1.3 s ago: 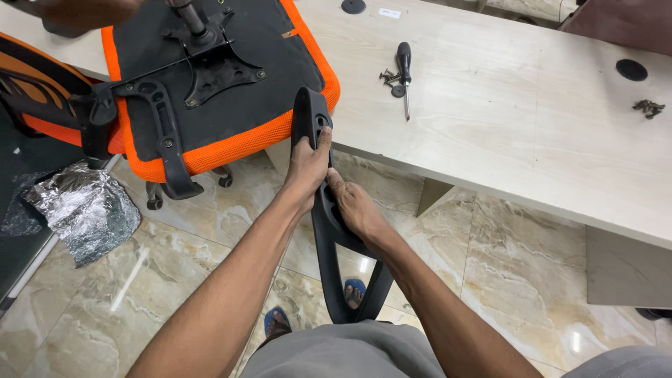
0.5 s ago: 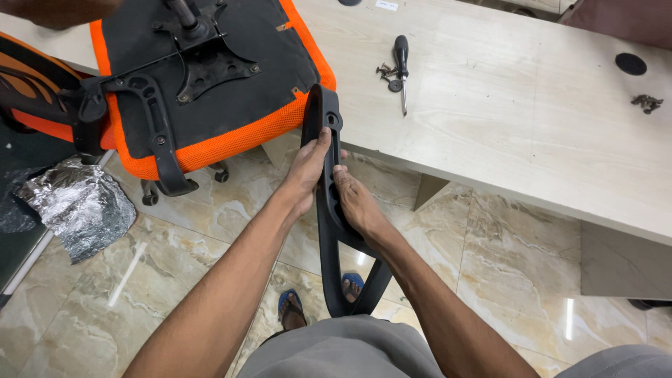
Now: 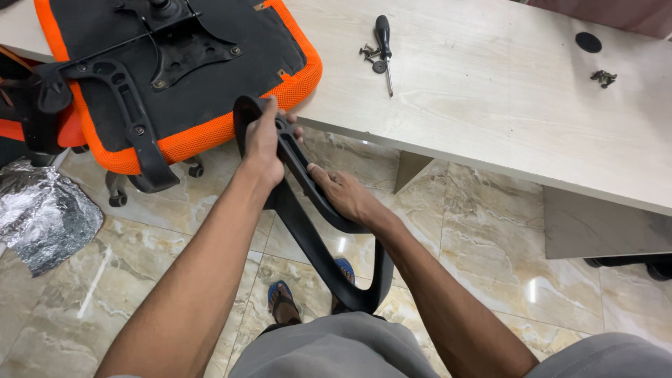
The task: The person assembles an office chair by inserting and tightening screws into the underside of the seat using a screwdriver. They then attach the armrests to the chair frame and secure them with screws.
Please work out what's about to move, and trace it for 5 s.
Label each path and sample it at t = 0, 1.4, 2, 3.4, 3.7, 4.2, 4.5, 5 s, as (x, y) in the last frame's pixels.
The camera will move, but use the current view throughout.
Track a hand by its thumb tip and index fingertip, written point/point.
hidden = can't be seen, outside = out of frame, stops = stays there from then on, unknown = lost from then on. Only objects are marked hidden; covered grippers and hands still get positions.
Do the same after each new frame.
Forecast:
black angular armrest with slotted bracket: (311, 189) (281, 203) (217, 235) outside (8, 195) outside outside outside
left hand: (269, 97)/(282, 114) (218, 193)/(231, 196) (160, 219)/(168, 224) outside outside outside outside outside
right hand: (314, 166)/(325, 202) (321, 182)/(311, 185) (248, 215)/(232, 225) outside outside outside (102, 36)/(126, 37) outside

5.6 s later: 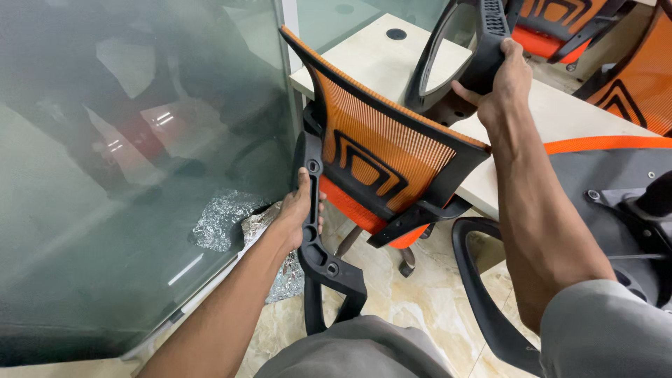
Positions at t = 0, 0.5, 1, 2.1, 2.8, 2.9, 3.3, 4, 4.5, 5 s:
black angular armrest with slotted bracket: (311, 237) (304, 252) (337, 265) (335, 358) (322, 340) (323, 339) (317, 336) (358, 306) (358, 290) (364, 291)
black curved armrest with lattice bar: (467, 58) (460, 46) hidden (303, 297) (318, 310) (319, 314) (301, 308) (284, 325) (300, 307) (330, 294)
left hand: (301, 169)/(320, 199) (295, 182)/(314, 211) (326, 200)/(339, 210) (342, 306)/(326, 299) (346, 341)/(337, 310) (350, 337)/(340, 307) (341, 315)/(331, 303) (219, 265)/(262, 264) (306, 305)/(307, 297) (343, 320)/(333, 300)
right hand: (509, 42)/(492, 42) outside unknown

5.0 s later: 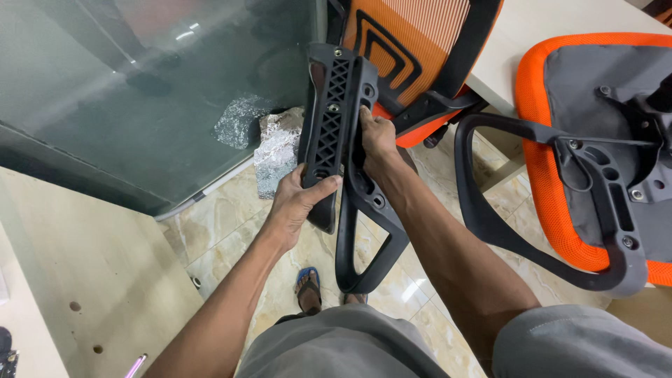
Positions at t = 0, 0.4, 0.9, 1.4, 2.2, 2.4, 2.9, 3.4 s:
black angular armrest with slotted bracket: (360, 184) (365, 189) (358, 189) (354, 168) (363, 181) (347, 183) (351, 208) (345, 224)
black curved armrest with lattice bar: (328, 136) (330, 139) (324, 141) (264, 139) (278, 145) (309, 145) (329, 149) (335, 155)
left hand: (337, 182)/(331, 173) (345, 196)/(335, 178) (337, 188)/(329, 175) (280, 170)/(275, 160) (293, 176)/(280, 166) (320, 182)/(316, 172) (344, 194)/(336, 180) (351, 195)/(341, 186)
right hand: (366, 104)/(352, 122) (361, 115)/(349, 129) (359, 114)/(348, 125) (347, 142)/(344, 151) (354, 129)/(345, 139) (365, 110)/(350, 122) (340, 122)/(342, 132) (327, 144)/(334, 148)

